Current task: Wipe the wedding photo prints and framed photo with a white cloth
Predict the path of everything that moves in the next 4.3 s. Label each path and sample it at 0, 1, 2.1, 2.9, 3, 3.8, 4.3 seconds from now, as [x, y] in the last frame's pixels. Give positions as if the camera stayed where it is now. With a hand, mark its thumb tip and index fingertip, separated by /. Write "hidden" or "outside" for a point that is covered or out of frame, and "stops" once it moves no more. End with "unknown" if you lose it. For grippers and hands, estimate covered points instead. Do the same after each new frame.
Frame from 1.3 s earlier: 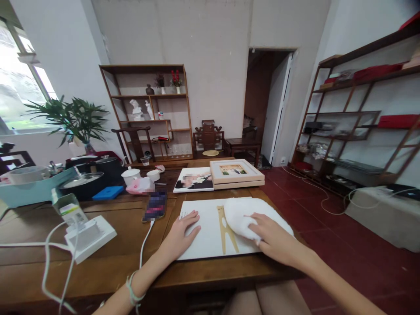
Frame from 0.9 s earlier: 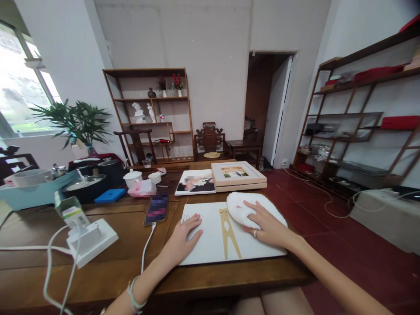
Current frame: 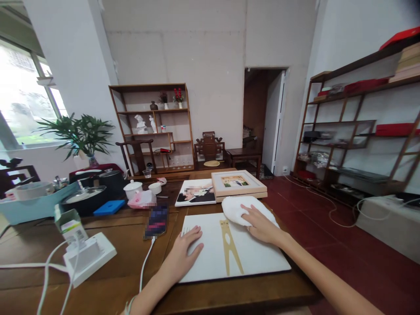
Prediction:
white cloth: [247, 212] [252, 245] [231, 232] [224, 233] [224, 227] [226, 205] [206, 214]
right hand: [254, 230]/[240, 222] [258, 276]/[238, 267] [229, 247]/[219, 241] [225, 260]/[211, 253] [220, 247]/[208, 240] [226, 210]/[219, 203] [212, 227]/[202, 226]

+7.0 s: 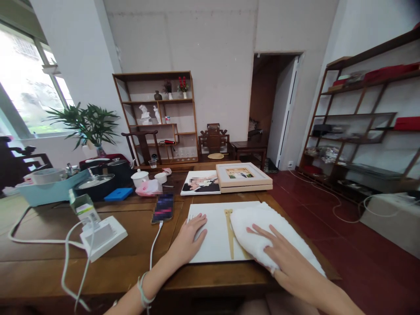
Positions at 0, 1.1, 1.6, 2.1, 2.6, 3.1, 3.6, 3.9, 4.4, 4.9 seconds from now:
white cloth: [268, 234] [260, 212] [268, 228] [256, 213] [245, 241] [242, 211] [241, 251] [237, 237] [229, 212] [230, 234]
left hand: [206, 232]/[210, 221] [206, 231]/[210, 221] [207, 231]/[210, 220] [206, 231]/[211, 221] [205, 231]/[212, 221] [207, 231]/[211, 221] [202, 228]/[209, 219] [202, 228]/[209, 219] [202, 222]/[203, 206] [205, 227]/[209, 220]
right hand: [274, 264]/[263, 263] [263, 227]/[253, 224] [272, 253]/[257, 248] [244, 212]/[243, 214] [241, 275]/[227, 270] [225, 214]/[225, 214] [220, 290]/[217, 272] [225, 256]/[222, 251] [215, 232]/[212, 227] [235, 239]/[232, 239]

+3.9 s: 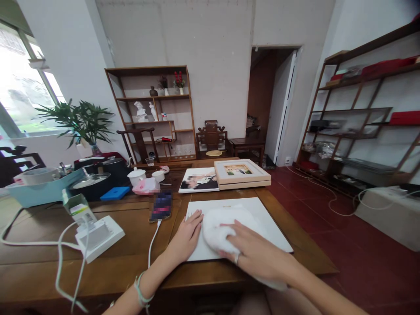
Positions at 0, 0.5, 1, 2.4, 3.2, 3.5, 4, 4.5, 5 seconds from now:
white cloth: [236, 234] [228, 209] [229, 231] [258, 214] [259, 208] [277, 244] [248, 197] [268, 236] [242, 206]
left hand: [200, 226]/[207, 216] [200, 220]/[201, 203] [204, 225]/[208, 217] stops
right hand: [224, 254]/[221, 248] [213, 230]/[211, 224] [234, 237]/[231, 237] [266, 237]/[250, 232] [264, 225]/[250, 220] [299, 278]/[267, 270] [246, 211]/[238, 211] [276, 259]/[263, 261] [234, 219]/[226, 217]

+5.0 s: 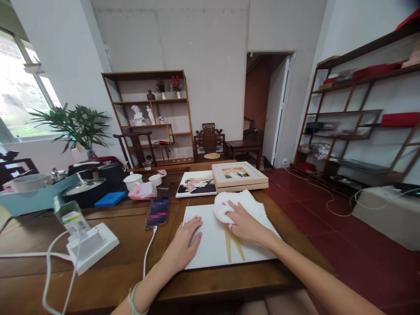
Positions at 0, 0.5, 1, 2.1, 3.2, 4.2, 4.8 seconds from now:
white cloth: [240, 211] [241, 250] [232, 206] [230, 210] [203, 209] [251, 206] [263, 239]
right hand: [231, 224]/[223, 222] [249, 290]/[226, 283] [226, 220]/[217, 217] [224, 231]/[214, 224] [208, 221]/[199, 224] [249, 219]/[240, 214] [270, 261]/[265, 262]

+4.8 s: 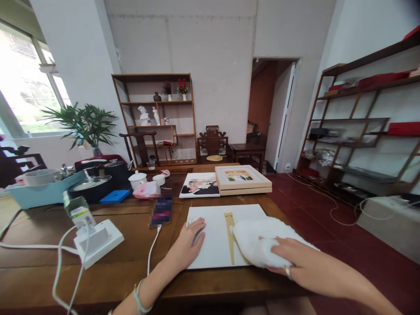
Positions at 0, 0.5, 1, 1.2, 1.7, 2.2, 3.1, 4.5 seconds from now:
white cloth: [268, 242] [251, 206] [267, 238] [261, 229] [248, 205] [242, 240] [244, 250] [240, 217]
right hand: [274, 264]/[270, 265] [248, 219]/[242, 220] [271, 258]/[257, 258] [262, 246]/[252, 245] [237, 210]/[236, 211] [243, 270]/[226, 266] [243, 285]/[224, 275] [238, 217]/[233, 203]

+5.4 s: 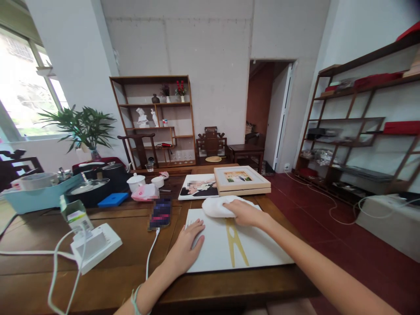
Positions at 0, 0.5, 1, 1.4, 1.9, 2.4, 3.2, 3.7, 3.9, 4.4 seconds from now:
white cloth: [226, 207] [257, 230] [250, 209] [265, 232] [254, 213] [249, 232] [244, 247] [230, 217] [229, 218] [229, 238]
right hand: [238, 217]/[224, 212] [286, 248]/[258, 239] [253, 225]/[245, 220] [280, 256]/[261, 253] [259, 231]/[247, 227] [262, 257]/[243, 252] [234, 282]/[219, 267] [227, 237]/[213, 226] [225, 240]/[212, 231] [231, 266]/[217, 256]

